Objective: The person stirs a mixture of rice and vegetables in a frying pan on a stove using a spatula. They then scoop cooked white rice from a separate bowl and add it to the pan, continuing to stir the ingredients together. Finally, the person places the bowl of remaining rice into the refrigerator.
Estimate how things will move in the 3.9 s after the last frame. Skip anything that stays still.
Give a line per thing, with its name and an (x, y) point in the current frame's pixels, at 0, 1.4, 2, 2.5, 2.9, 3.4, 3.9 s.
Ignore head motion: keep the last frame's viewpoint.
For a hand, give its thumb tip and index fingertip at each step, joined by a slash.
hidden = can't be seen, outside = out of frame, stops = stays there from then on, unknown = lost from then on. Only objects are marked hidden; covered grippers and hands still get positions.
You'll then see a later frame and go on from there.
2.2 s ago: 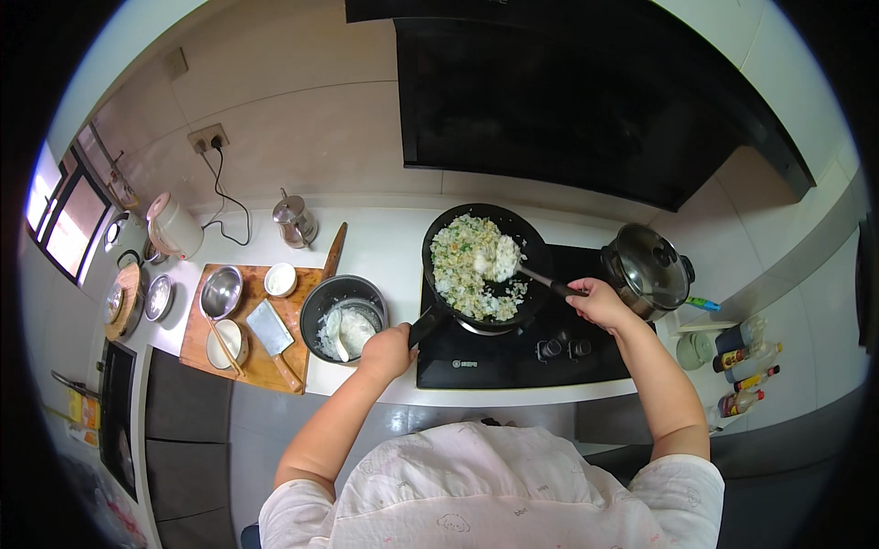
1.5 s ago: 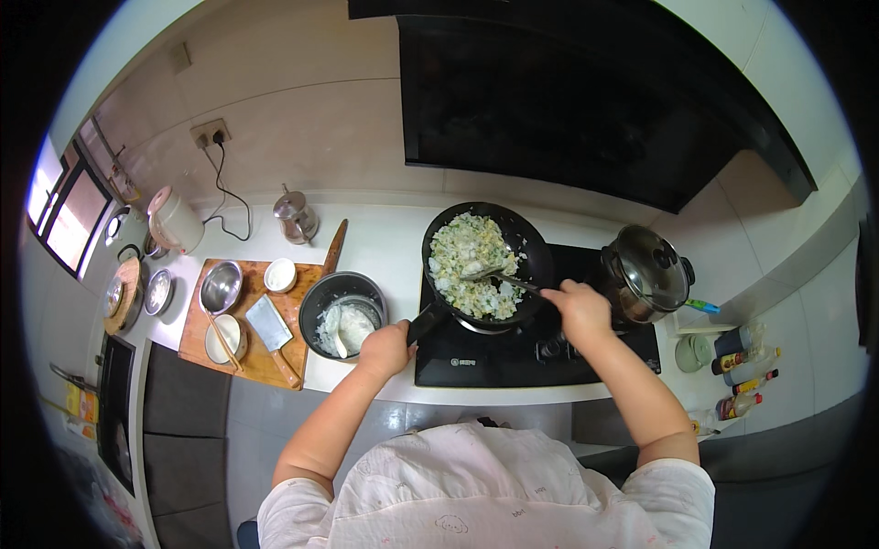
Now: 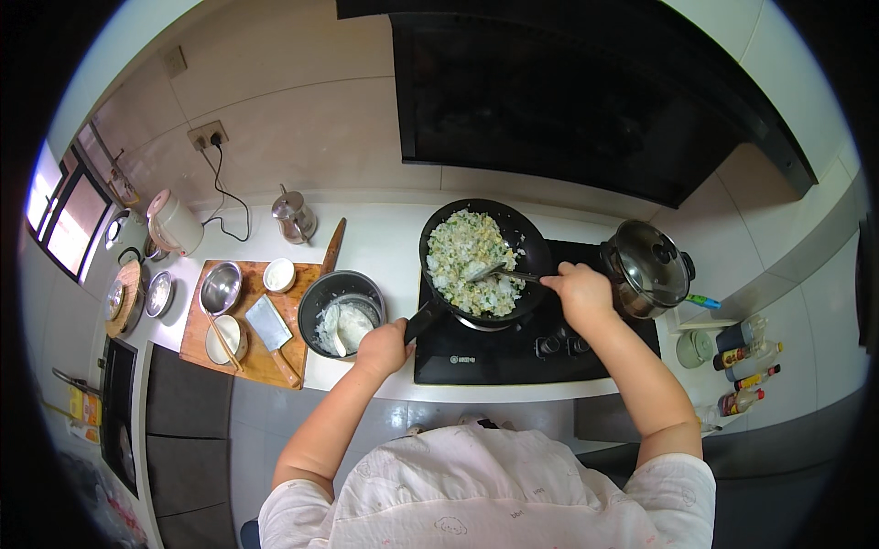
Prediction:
metal spatula with dark handle: (514, 274) (490, 279) (506, 260) (540, 287) (547, 288) (516, 302) (524, 298)
right hand: (561, 287)/(550, 280) (536, 315)/(524, 293) (545, 286)/(531, 274) (588, 304)/(570, 296) (596, 308)/(578, 298) (566, 318)/(548, 311) (570, 317)/(557, 310)

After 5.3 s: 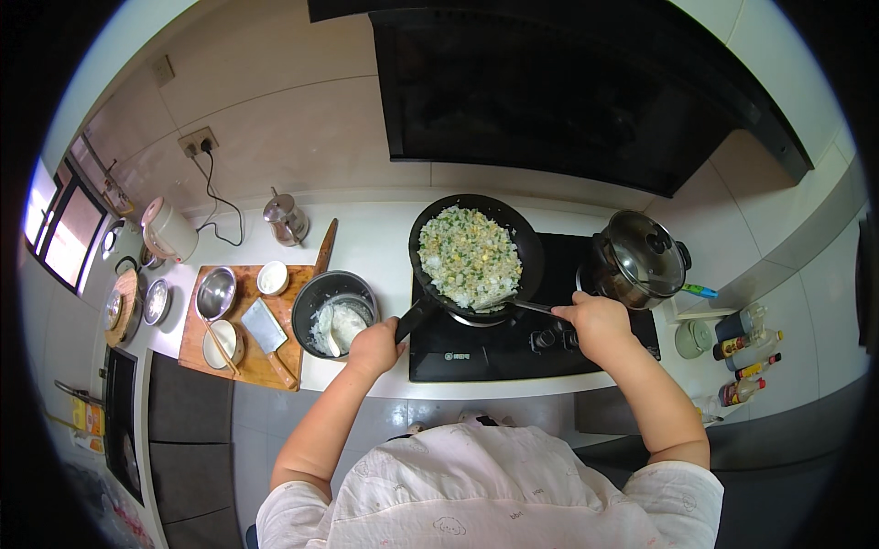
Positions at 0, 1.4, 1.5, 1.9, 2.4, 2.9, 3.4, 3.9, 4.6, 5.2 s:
metal spatula with dark handle: (527, 305) (507, 276) (500, 280) (504, 291) (503, 274) (490, 258) (482, 264) (526, 297) (490, 245) (531, 291)
right hand: (577, 319)/(561, 313) (557, 298)/(540, 290) (547, 295)/(531, 288) (559, 306)/(535, 296) (560, 292)/(534, 281) (532, 274)/(514, 266) (527, 277)/(509, 270) (581, 305)/(560, 297) (532, 267)/(512, 253) (586, 296)/(560, 290)

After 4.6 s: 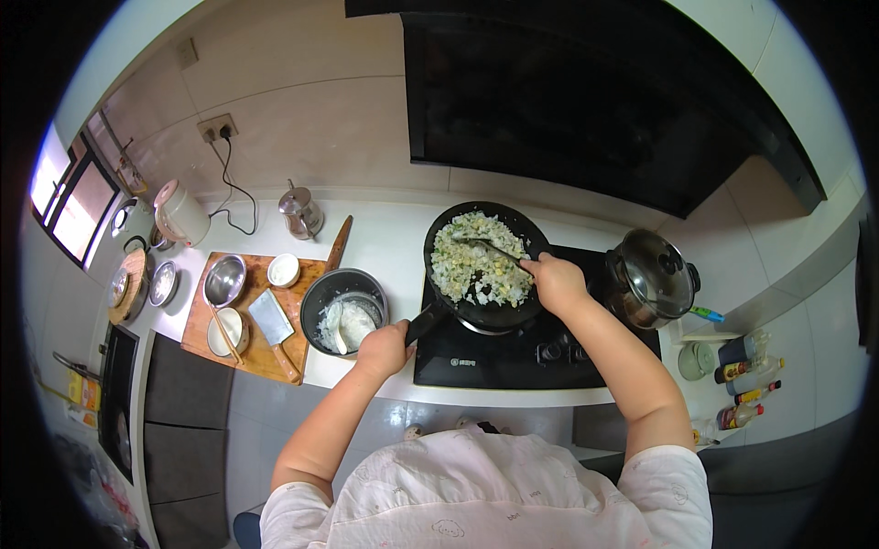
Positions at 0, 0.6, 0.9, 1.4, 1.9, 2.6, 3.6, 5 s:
metal spatula with dark handle: (504, 254) (541, 302) (518, 257) (533, 276) (544, 274) (533, 262) (552, 281) (504, 239)
right hand: (544, 278)/(525, 263) (595, 312)/(571, 303) (561, 275)/(543, 262) (589, 289)/(565, 280) (581, 280)/(566, 278) (584, 275)/(564, 269) (597, 297)/(580, 289) (532, 250)/(529, 238)

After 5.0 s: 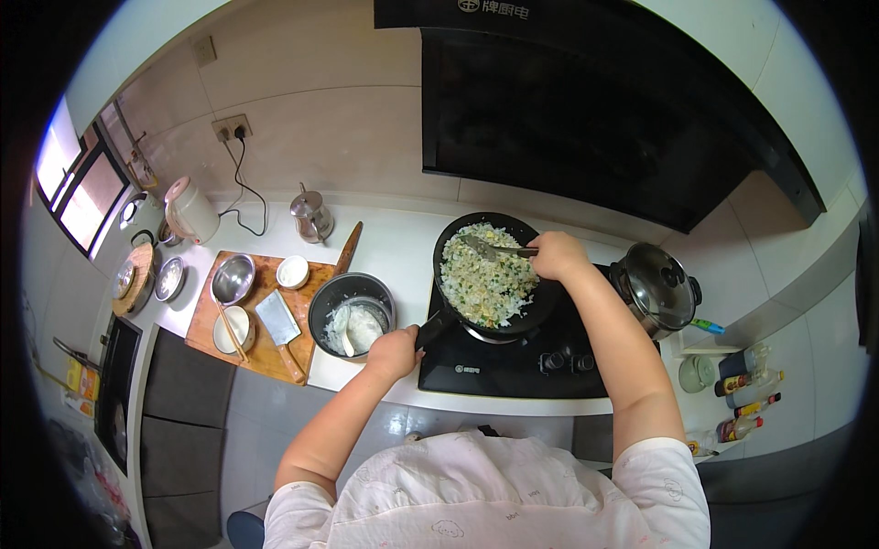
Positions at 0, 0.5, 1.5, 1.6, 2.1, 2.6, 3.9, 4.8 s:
metal spatula with dark handle: (511, 250) (560, 286) (532, 318) (523, 315) (541, 282) (540, 316) (537, 302) (537, 302)
right hand: (538, 261)/(536, 249) (596, 286)/(600, 295) (569, 319)/(572, 330) (549, 320)/(548, 329) (573, 304)/(571, 288) (587, 332)/(573, 318) (530, 378)/(532, 375) (519, 364)/(521, 364)

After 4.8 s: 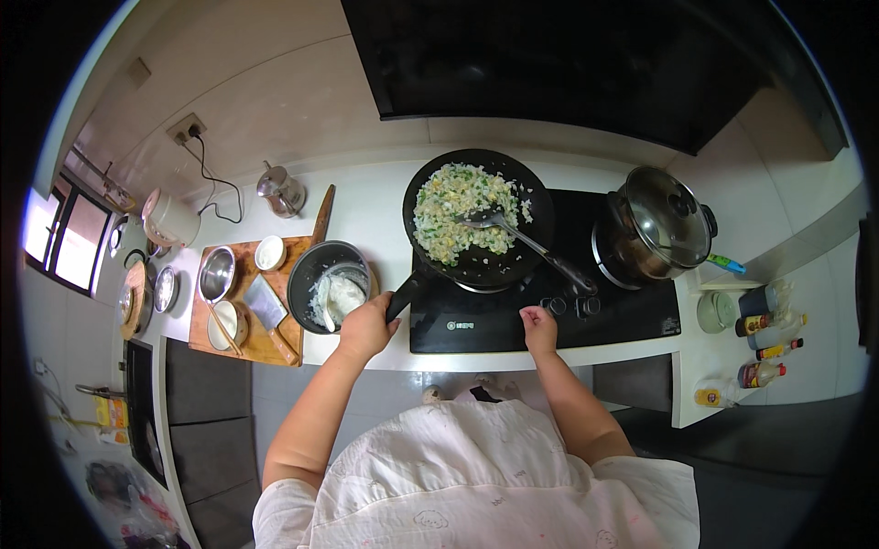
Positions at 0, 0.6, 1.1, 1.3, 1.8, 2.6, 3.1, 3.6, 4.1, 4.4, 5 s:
metal spatula with dark handle: (529, 242) (529, 242) (529, 242) (530, 236) (570, 236) (568, 202) (520, 197) (505, 171) (530, 232) (544, 266) (495, 201)
right hand: (520, 312)/(522, 312) (508, 233)/(506, 229) (563, 273)/(573, 249) (573, 276)/(566, 248) (610, 231)/(606, 241) (603, 215)/(605, 203) (558, 219)/(553, 200) (545, 182)/(538, 166) (590, 241)/(573, 232) (600, 276)/(579, 266) (529, 231)/(523, 216)

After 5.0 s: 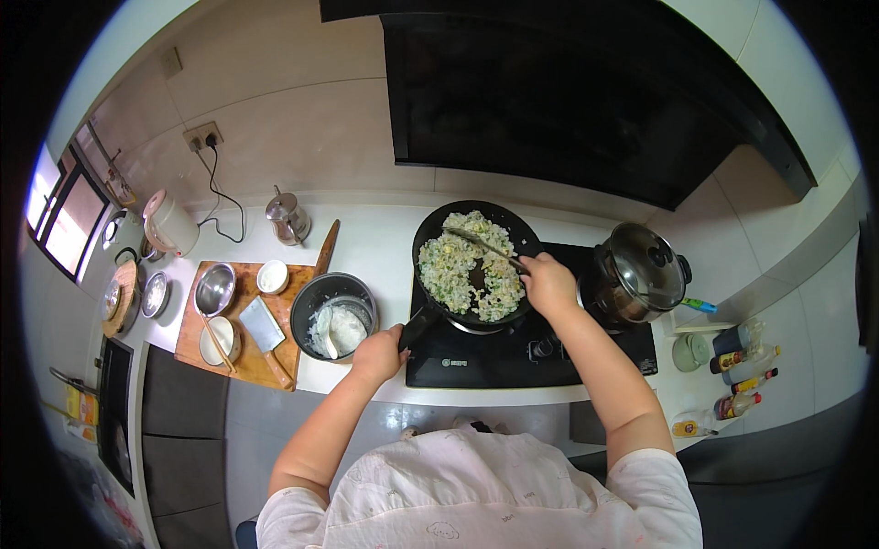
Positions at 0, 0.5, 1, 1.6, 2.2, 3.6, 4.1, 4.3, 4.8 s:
metal spatula with dark handle: (494, 250) (540, 281) (530, 257) (517, 273) (557, 294) (519, 276) (547, 269) (566, 269) (506, 305)
right hand: (526, 278)/(521, 264) (598, 300)/(580, 289) (568, 279)/(568, 264) (545, 282)/(543, 282) (590, 286)/(592, 293) (566, 294)/(551, 286) (592, 284)/(584, 271) (597, 267)/(601, 268) (528, 306)/(521, 311)

